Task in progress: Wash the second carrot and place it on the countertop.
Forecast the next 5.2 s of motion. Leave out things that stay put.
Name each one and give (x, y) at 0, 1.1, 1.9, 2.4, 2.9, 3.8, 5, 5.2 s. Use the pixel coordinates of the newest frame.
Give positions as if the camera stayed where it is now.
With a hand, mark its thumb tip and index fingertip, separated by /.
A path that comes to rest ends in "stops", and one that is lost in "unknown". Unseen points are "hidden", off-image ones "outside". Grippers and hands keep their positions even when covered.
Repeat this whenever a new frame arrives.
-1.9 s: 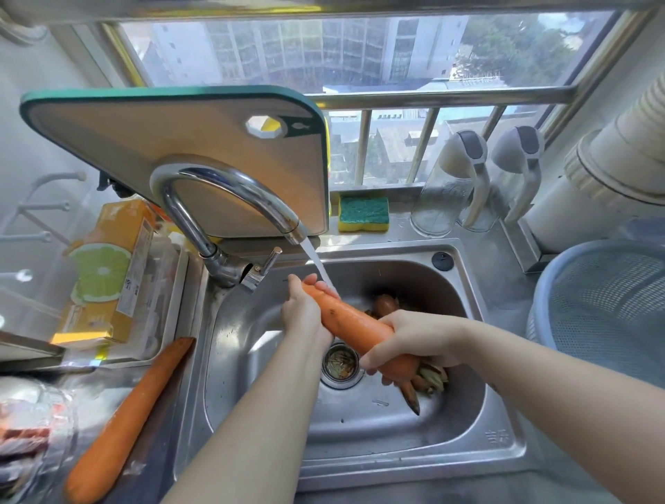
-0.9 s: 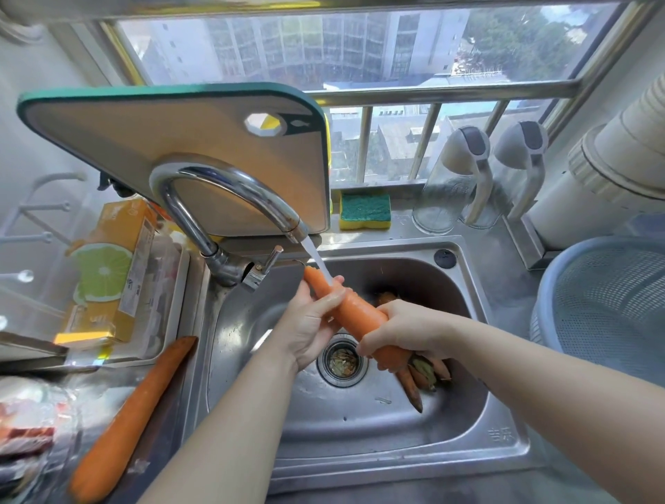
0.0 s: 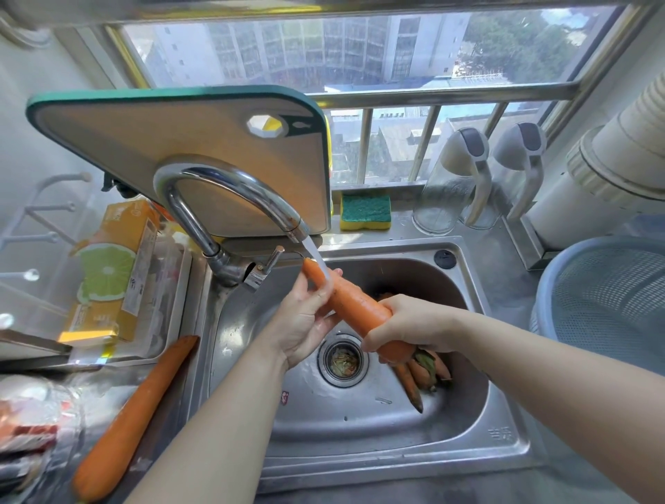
large carrot with green stem stub: (357, 308) (333, 297) (327, 321) (320, 329) (316, 331) (306, 325) (314, 316) (313, 316)
left hand: (335, 280)/(330, 260) (337, 312)/(328, 301) (333, 354)/(324, 338) (343, 349)/(343, 346) (335, 353)/(324, 346) (330, 324)/(328, 317) (334, 323)/(325, 292) (334, 324)/(323, 292)
right hand: (360, 351)/(362, 332) (329, 252)/(345, 262) (319, 274)/(319, 281) (319, 253)/(319, 261) (317, 265)/(324, 275) (323, 301)/(318, 287) stops

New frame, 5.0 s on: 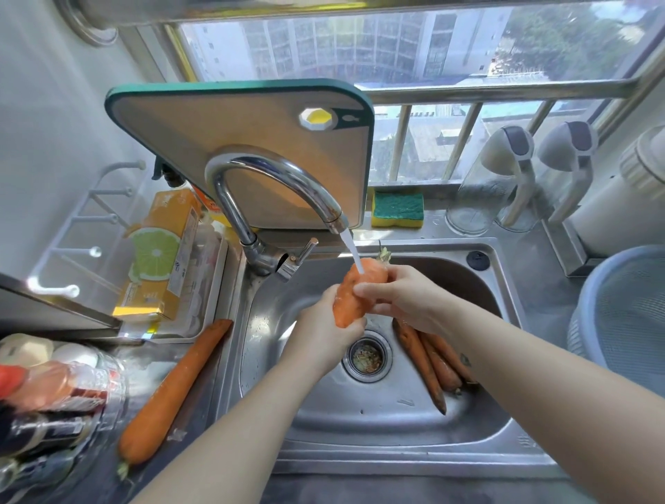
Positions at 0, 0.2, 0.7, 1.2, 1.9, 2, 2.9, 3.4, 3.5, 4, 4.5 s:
large carrot with green stem stub: (345, 308) (344, 308) (353, 305) (349, 304) (347, 303) (346, 303) (350, 301) (351, 293) stops
left hand: (365, 316)/(356, 285) (365, 317)/(355, 285) (374, 315)/(361, 283) (368, 317)/(356, 281) (363, 321)/(355, 281) (363, 321)/(355, 280) (366, 311)/(355, 274) (366, 302)/(355, 261) (367, 298)/(356, 256) (365, 301)/(351, 259) (364, 302)/(349, 262)
right hand: (354, 293)/(351, 279) (358, 293)/(349, 278) (366, 292)/(360, 281) (371, 291)/(357, 263) (368, 293)/(357, 265) (370, 293)/(356, 266) (357, 276)/(354, 260) (362, 273)/(357, 251) (356, 268)/(357, 247) stops

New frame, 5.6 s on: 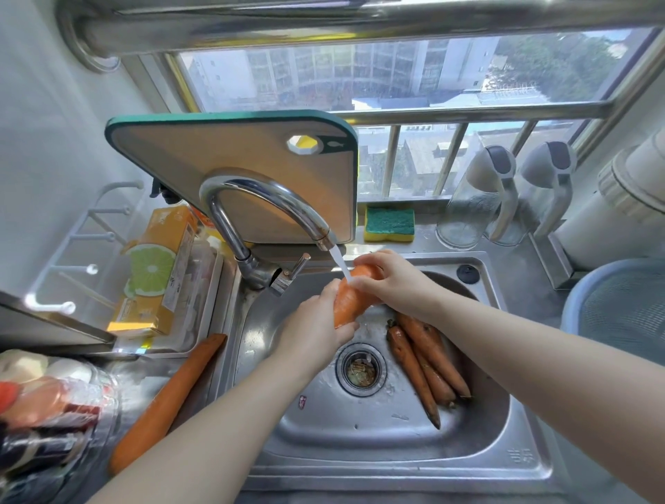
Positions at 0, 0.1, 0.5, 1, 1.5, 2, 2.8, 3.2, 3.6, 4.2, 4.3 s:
large carrot with green stem stub: (346, 306) (344, 306) (339, 304) (334, 301) (336, 301) (337, 298) (337, 299) (337, 296) (339, 296) (340, 307) (341, 311)
left hand: (357, 316)/(341, 271) (356, 318)/(342, 274) (356, 321)/(346, 276) (358, 316)/(359, 294) (360, 314)/(359, 293) (362, 313)/(363, 287) (359, 316)/(358, 300) (361, 312)/(360, 295) (360, 309)/(364, 287) (335, 274)/(353, 294) (329, 280)/(353, 310)
right hand: (347, 275)/(350, 257) (350, 281)/(349, 262) (357, 291)/(349, 263) (353, 294)/(348, 258) (354, 294)/(349, 261) (349, 288)/(350, 262) (347, 297)/(355, 250) (353, 293)/(356, 249) (346, 285)/(349, 250) (355, 271)/(384, 228) (348, 277)/(377, 234)

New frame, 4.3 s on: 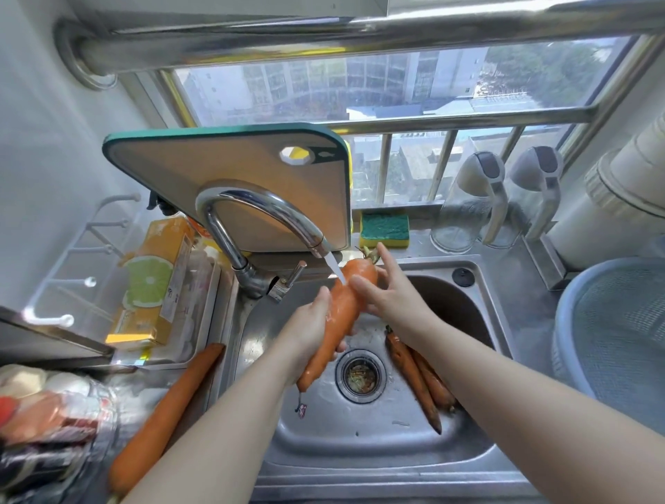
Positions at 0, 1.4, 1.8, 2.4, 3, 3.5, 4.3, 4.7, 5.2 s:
large carrot with green stem stub: (338, 317) (342, 327) (320, 345) (328, 333) (325, 338) (363, 308) (361, 293) (379, 284) (396, 294)
left hand: (325, 287)/(350, 316) (342, 361)/(340, 338) (335, 389)/(343, 366) (324, 367)/(321, 342) (342, 368)/(335, 359) (371, 317)/(367, 317) (371, 313)/(354, 311) (351, 285)/(358, 294) (361, 286)/(355, 281)
right hand: (344, 283)/(371, 241) (339, 282)/(352, 281) (324, 281)/(326, 283) (333, 275)/(338, 283) (323, 280)/(327, 282) (369, 258)/(379, 267) (375, 245)/(385, 252) (408, 231)/(411, 233) (434, 247)/(446, 266)

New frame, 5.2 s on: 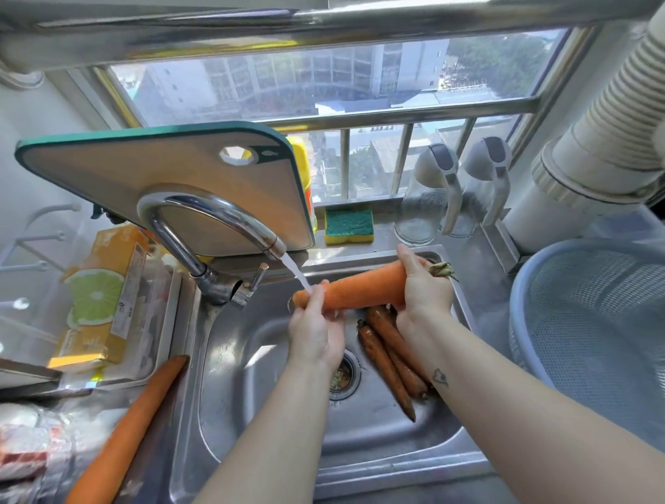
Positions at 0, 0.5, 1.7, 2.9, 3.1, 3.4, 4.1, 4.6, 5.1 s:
large carrot with green stem stub: (359, 290) (373, 289) (329, 299) (299, 336) (300, 339) (290, 351) (315, 337) (185, 379) (148, 435)
left hand: (324, 285)/(319, 280) (314, 280)/(316, 276) (275, 315)/(278, 318) (281, 306)/(309, 337) (285, 319)/(312, 343) (277, 327)/(302, 344) (335, 354)/(324, 326) (213, 379)/(188, 341) (167, 433)/(133, 399)
right hand: (393, 241)/(405, 259) (408, 255)/(422, 257) (346, 286)/(352, 262) (299, 273)/(288, 282) (304, 262)/(288, 293) (308, 253)/(279, 289) (301, 344)/(305, 296) (196, 349)/(202, 327) (173, 404)/(181, 398)

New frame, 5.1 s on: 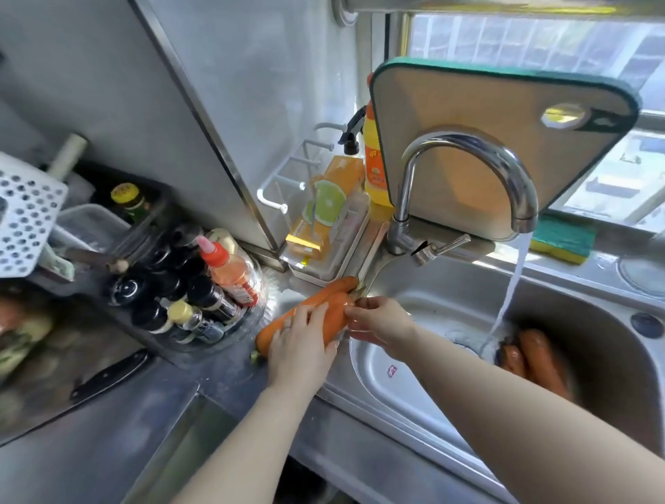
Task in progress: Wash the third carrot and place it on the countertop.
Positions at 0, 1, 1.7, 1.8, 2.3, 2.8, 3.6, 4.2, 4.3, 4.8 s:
carrot with blunt rounded end: (543, 364) (570, 372) (544, 338) (546, 338) (569, 337) (564, 331) (566, 330) (568, 328) (569, 325) (559, 325)
left hand: (339, 329)/(325, 291) (483, 387)/(483, 373) (513, 320)/(468, 302) (519, 322)/(456, 294) (511, 311)/(498, 294) (513, 316)/(503, 291) (513, 315)/(499, 287) (517, 306)/(505, 282) (516, 308)/(505, 279) (518, 294)/(490, 274)
right hand: (345, 311)/(349, 310) (555, 392)/(570, 385) (528, 364)/(533, 346) (536, 360)/(535, 341) (535, 371)/(541, 364) (531, 371)/(530, 357) (532, 367)/(530, 347) (533, 363)/(533, 344) (532, 363)/(533, 342) (527, 361)/(525, 337)

